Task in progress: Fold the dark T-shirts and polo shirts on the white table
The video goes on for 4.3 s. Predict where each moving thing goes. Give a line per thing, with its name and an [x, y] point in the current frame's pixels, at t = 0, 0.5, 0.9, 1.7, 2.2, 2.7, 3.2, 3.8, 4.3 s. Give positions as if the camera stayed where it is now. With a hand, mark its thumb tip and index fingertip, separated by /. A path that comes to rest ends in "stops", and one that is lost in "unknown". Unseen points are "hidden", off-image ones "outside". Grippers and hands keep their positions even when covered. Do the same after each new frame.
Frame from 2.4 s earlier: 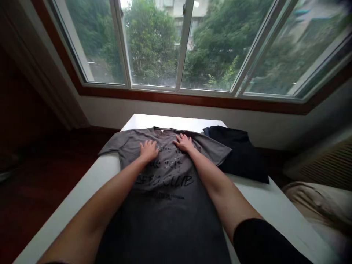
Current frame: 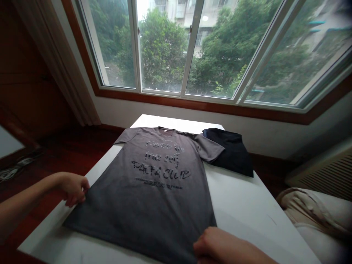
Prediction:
left hand: [84, 197]/[82, 194] [145, 173]/[145, 173] [179, 164]/[181, 162] [186, 157]/[186, 151] [166, 144]/[165, 138] [148, 134]/[145, 130] [144, 141]/[142, 137] [159, 161]/[160, 152] [150, 154]/[148, 146]
right hand: outside [218, 152]/[220, 156] [215, 146]/[217, 146] [211, 137]/[213, 134] [169, 139]/[171, 134] [182, 137]/[186, 134] [179, 147]/[182, 142] [178, 159]/[180, 151] [201, 151]/[201, 148]

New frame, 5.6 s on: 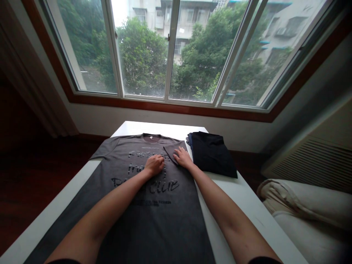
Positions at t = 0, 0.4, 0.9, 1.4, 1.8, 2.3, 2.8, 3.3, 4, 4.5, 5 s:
grey printed T-shirt: [145, 188] [146, 188] [144, 189] [144, 189] [145, 188] [144, 189] [144, 189] [145, 188] [140, 190] [127, 190] [127, 189]
left hand: [164, 163]/[164, 164] [147, 160]/[149, 157] [96, 156]/[90, 160] [93, 148]/[92, 144] [120, 154]/[123, 156] [131, 161]/[131, 154] [161, 191]/[164, 176] outside/[219, 257] outside outside outside/[165, 257]
right hand: [174, 154]/[175, 150] [165, 156]/[167, 149] [158, 165]/[160, 157] [158, 165]/[160, 157] unknown

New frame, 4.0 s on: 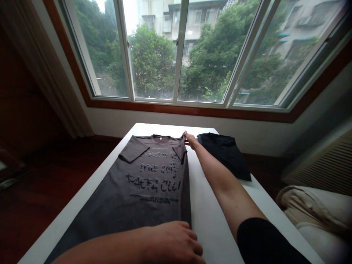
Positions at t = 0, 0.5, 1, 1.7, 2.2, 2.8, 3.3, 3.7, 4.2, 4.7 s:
grey printed T-shirt: [152, 187] [141, 186] [140, 186] [141, 186] [168, 187] [170, 187] [169, 187] [169, 187] [172, 187] [179, 192]
left hand: outside outside [172, 263]/[177, 250] outside outside [196, 253]/[199, 248] [143, 155]/[144, 155] [152, 145]/[152, 145] [156, 141]/[156, 141] [173, 141]/[173, 141]
right hand: [184, 133]/[182, 136] [167, 131]/[165, 132] [171, 140]/[170, 140] [172, 144]/[170, 140] [189, 141]/[188, 136] [185, 151]/[184, 148] [129, 227]/[127, 220] [99, 250]/[106, 238] [125, 248]/[135, 245] outside/[156, 253]

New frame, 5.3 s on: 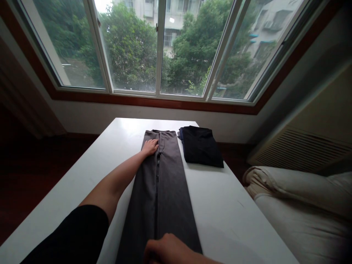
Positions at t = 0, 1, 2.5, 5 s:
grey printed T-shirt: [159, 187] [160, 187] [159, 191] [159, 180]
left hand: [159, 145]/[159, 140] [160, 148]/[160, 144] [122, 243]/[145, 233] unknown
right hand: outside [149, 260]/[147, 255] [190, 244]/[177, 235] [172, 151]/[170, 150]

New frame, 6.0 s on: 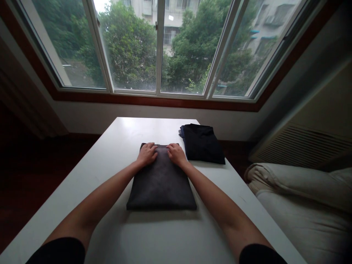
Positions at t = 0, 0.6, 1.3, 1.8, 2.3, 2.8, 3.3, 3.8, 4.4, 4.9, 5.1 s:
grey printed T-shirt: [162, 176] [161, 177] [161, 176] [161, 175] [161, 175] [160, 177] [158, 175] [158, 174] [159, 175] [159, 163] [160, 154]
left hand: [156, 154]/[157, 147] [158, 153]/[158, 146] [157, 157]/[159, 152] [176, 181]/[179, 168] [173, 190]/[179, 179] [151, 171]/[153, 167] [133, 187]/[139, 177] [130, 196]/[139, 199] [149, 222]/[161, 199] [153, 194]/[163, 181] [155, 179]/[163, 168]
right hand: [168, 151]/[167, 147] [162, 159]/[163, 151] [170, 164]/[171, 156] [192, 194]/[186, 193] [191, 201]/[184, 202] [171, 197]/[168, 187] [152, 215]/[148, 189] [155, 216]/[150, 190] [165, 214]/[160, 191] [165, 192]/[161, 176] [165, 177]/[162, 164]

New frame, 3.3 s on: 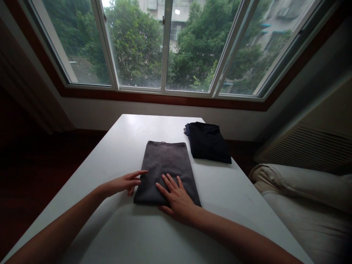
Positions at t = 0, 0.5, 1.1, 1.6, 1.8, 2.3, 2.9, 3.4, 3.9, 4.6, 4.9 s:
grey printed T-shirt: [167, 172] [167, 171] [167, 172] [167, 160] [167, 151] [167, 148] [173, 156] [229, 219] [243, 104] [216, 142] [215, 143]
left hand: [141, 182]/[147, 173] [140, 191]/[147, 194] [158, 216]/[169, 195] [160, 189]/[170, 177] [162, 176]/[169, 165] [153, 163]/[159, 157] [148, 153]/[148, 151] [173, 122]/[168, 127] [209, 99]/[206, 99] [181, 164]/[184, 157] [162, 167]/[164, 159]
right hand: [160, 209]/[156, 184] [163, 210]/[157, 185] [172, 210]/[167, 187] [172, 188]/[168, 172] [171, 174]/[168, 161] [180, 171]/[177, 160] [196, 162]/[192, 161] [265, 134]/[249, 134] [277, 103]/[274, 104] [210, 158]/[211, 149] [182, 171]/[180, 162]

